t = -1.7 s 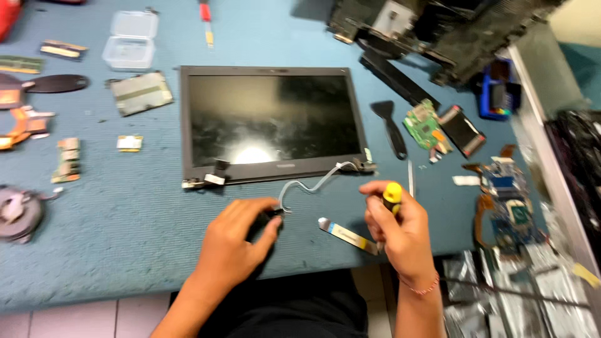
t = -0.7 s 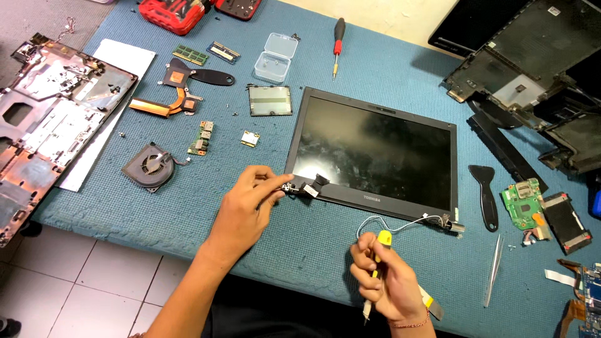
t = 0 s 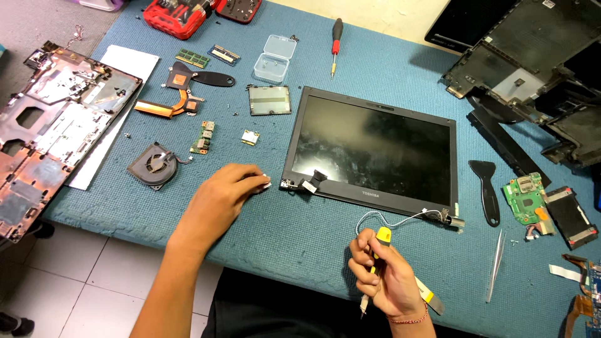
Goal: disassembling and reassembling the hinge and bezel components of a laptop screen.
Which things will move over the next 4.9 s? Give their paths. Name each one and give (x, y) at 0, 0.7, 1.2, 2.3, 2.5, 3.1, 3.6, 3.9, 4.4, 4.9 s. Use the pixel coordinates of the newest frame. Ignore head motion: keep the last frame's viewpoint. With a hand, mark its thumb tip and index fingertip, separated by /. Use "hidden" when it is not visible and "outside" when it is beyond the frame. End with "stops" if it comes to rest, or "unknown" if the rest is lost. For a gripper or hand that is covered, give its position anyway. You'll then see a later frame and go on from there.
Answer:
black Toshiba laptop screen assembly: (375, 151) (375, 151) (375, 151) (379, 149) (386, 144) (426, 127) (428, 121) (411, 106) (416, 129) (396, 167)
yellow and black screwdriver: (377, 261) (377, 261) (377, 261) (357, 202) (370, 197) (404, 178) (385, 166) (581, 184) (524, 161) (486, 132)
small silver hinge cover: (264, 182) (289, 185) (290, 184) (292, 180) (298, 166) (338, 127) (331, 116) (332, 97) (326, 149) (318, 224)
left hand: (257, 190)/(264, 180) (287, 189)/(290, 180) (290, 187)/(291, 179) (289, 192)/(296, 163) (293, 176)/(298, 155) (343, 134)/(344, 120) (338, 124)/(337, 105) (329, 98)/(335, 86) (316, 149)/(328, 141) (319, 228)/(321, 221)
right hand: (371, 239)/(364, 249) (370, 239)/(364, 248) (371, 240)/(364, 248) (342, 196)/(336, 181) (349, 191)/(342, 171) (389, 151)/(388, 130) (377, 136)/(370, 121) (535, 173)/(529, 156) (563, 150)/(533, 152) (481, 142)/(480, 120)

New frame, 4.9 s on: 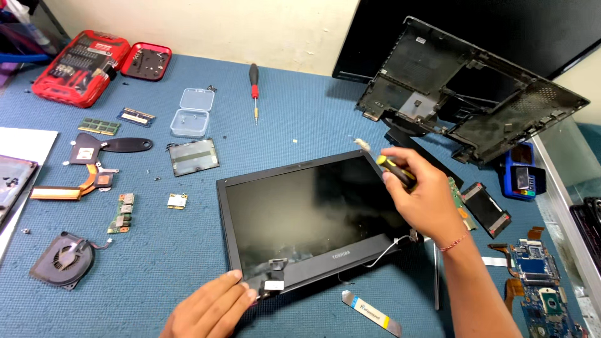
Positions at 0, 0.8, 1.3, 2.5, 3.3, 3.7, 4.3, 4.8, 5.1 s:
black Toshiba laptop screen assembly: (315, 218) (306, 168) (335, 164) (313, 208) stops
yellow and black screwdriver: (389, 166) (453, 168) (492, 164) (334, 294) outside outside outside outside (301, 336)
small silver hinge cover: (250, 294) (192, 162) (230, 158) (228, 263) stops
left hand: (252, 298)/(252, 292) (175, 169)/(192, 152) (224, 160)/(235, 149) (217, 274)/(235, 235) (240, 310)/(244, 303) (233, 313)/(238, 306) (229, 316)/(231, 309) (228, 311)/(228, 315) (224, 331)/(232, 326)
right hand: (387, 176)/(382, 155) (427, 172)/(436, 175) (458, 173)/(476, 169) (325, 299)/(324, 279) outside/(305, 325) outside/(295, 328) outside/(289, 330) outside/(287, 325) outside/(284, 321)

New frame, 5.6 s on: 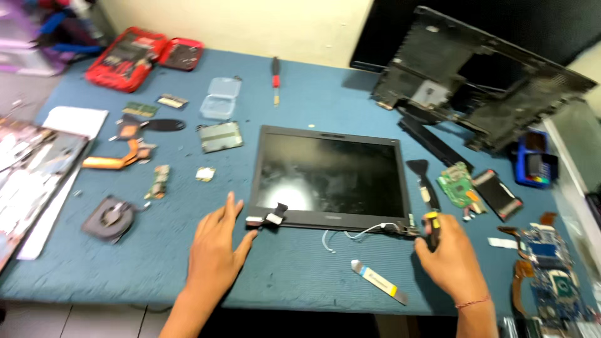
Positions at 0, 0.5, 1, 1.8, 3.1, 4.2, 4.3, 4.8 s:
black Toshiba laptop screen assembly: (332, 176) (336, 172) (331, 145) (335, 140) (333, 141) (345, 142) stops
yellow and black screwdriver: (432, 223) (456, 216) (417, 180) (281, 129) hidden (214, 142) (207, 153) (206, 149)
small silver hinge cover: (254, 222) (259, 208) (248, 140) (251, 142) hidden hidden hidden hidden
left hand: (254, 232)/(231, 193) (253, 215)/(252, 198) (243, 139)/(246, 130) (240, 141)/(251, 133) (235, 140)/(248, 133) (242, 151)/(249, 132) (238, 149)/(247, 133) (250, 152)/(242, 146)
right hand: (421, 238)/(428, 236) (428, 224)/(442, 229) (415, 199)/(431, 176) (273, 135)/(279, 119) (234, 145)/(198, 129) (204, 147)/(193, 167) (201, 151)/(178, 167) (185, 156)/(187, 169)

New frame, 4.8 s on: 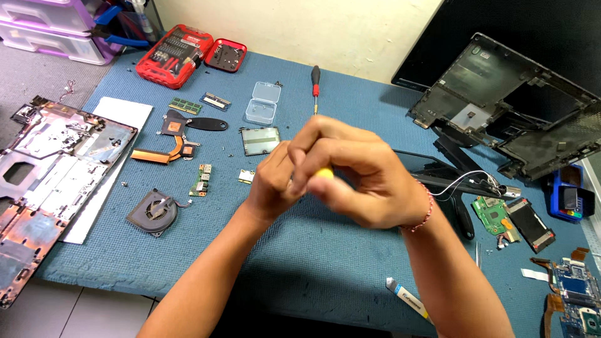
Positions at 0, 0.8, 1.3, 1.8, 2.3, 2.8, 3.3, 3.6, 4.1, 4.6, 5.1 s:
black Toshiba laptop screen assembly: (408, 167) (401, 166) (398, 163) (395, 164) (392, 164) (390, 164) (389, 162) (393, 165) (406, 173) (410, 178) (391, 196)
yellow and black screwdriver: (324, 175) (342, 168) (351, 164) (353, 165) (355, 165) (357, 165) (391, 162) (389, 212) (431, 224) (433, 232) (405, 271)
small silver hinge cover: hidden hidden hidden hidden hidden (310, 156) (313, 156) (314, 162) (351, 184) (353, 194) (335, 237)
left hand: (312, 167)/(301, 159) (295, 162)/(317, 149) (301, 155)/(314, 145) (297, 159)/(310, 148) (298, 157)/(310, 148) (304, 154)/(313, 148) (318, 166)/(316, 146) (315, 168)/(315, 153) (360, 199)/(356, 173) (357, 202)/(359, 187) (331, 241)/(339, 231)
right hand: (312, 182)/(296, 190) (313, 192)/(311, 165) (331, 169)/(327, 161) (304, 171)/(342, 179) (308, 154)/(336, 148) (357, 169)/(368, 162) (386, 183)/(393, 166) (366, 192)/(385, 199) (428, 184)/(431, 212) (437, 194)/(436, 222) (417, 254)/(411, 260)

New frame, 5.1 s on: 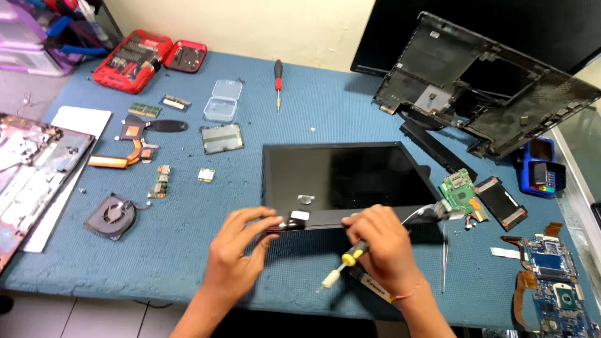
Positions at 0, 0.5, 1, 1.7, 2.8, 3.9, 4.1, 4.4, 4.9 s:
yellow and black screwdriver: (352, 255) (328, 260) (329, 261) (327, 261) (273, 257) (328, 231) (343, 230) stops
small silver hinge cover: (276, 226) (263, 235) (262, 233) (245, 225) (221, 230) (240, 227) (250, 226) (255, 228) (260, 231)
left hand: (274, 230)/(279, 220) (260, 242)/(261, 231) (261, 241)/(262, 228) (249, 235)/(246, 217) (220, 230)/(221, 218) (233, 231)/(239, 221) (245, 231)/(249, 218) (254, 236)/(252, 220) (256, 238)/(257, 227)
right hand: (365, 238)/(357, 243) (324, 237)/(336, 249) (324, 237)/(335, 250) (325, 236)/(336, 249) (278, 272)/(282, 256) (318, 244)/(311, 230) (332, 241)/(331, 230) stops

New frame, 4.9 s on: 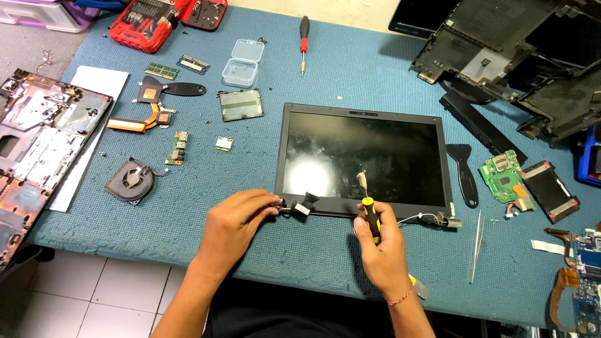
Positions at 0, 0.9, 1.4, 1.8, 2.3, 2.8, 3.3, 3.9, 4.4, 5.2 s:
yellow and black screwdriver: (370, 211) (367, 213) (367, 212) (366, 211) (366, 212) (365, 212) (363, 212) (360, 212) (355, 211) (349, 249)
left hand: (276, 211)/(277, 200) (278, 214)/(281, 203) (280, 215)/(281, 203) (281, 214)/(282, 202) (279, 208)/(282, 200) (270, 206)/(281, 199) (274, 204)/(281, 200) (279, 214)/(277, 197) (278, 211)/(273, 201) (309, 228)/(312, 221)
right hand: (358, 221)/(359, 210) (356, 223)/(356, 211) (355, 223)/(355, 211) (354, 223)/(355, 211) (353, 222)/(355, 210) (354, 223)/(356, 210) (353, 223)/(354, 211) (348, 223)/(351, 211) (343, 223)/(349, 210) (354, 264)/(348, 253)

